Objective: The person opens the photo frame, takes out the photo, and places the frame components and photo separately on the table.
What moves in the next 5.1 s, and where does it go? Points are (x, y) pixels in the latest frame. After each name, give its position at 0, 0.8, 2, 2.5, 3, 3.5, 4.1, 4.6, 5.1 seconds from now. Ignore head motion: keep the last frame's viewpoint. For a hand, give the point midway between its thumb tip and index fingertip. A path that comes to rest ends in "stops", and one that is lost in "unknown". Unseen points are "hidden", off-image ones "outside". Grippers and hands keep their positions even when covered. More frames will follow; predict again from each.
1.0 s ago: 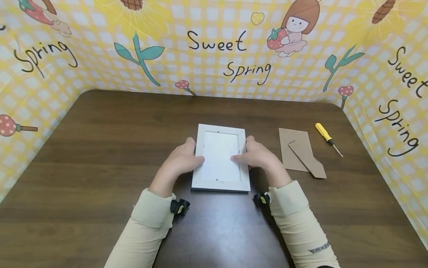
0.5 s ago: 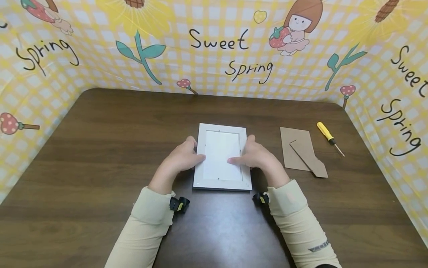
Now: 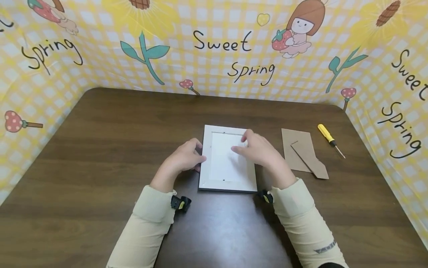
photo with flower illustration: (226, 156) (227, 156) (230, 157) (238, 154) (245, 150) (255, 148) (248, 141) (226, 135) (196, 139)
left hand: (197, 154) (197, 154) (199, 154) (200, 153) (199, 153) (197, 153) (199, 154) (185, 149) (156, 147)
right hand: (230, 144) (212, 152) (211, 142) (218, 145) (237, 138) (250, 138) (250, 134) (231, 128) (201, 131)

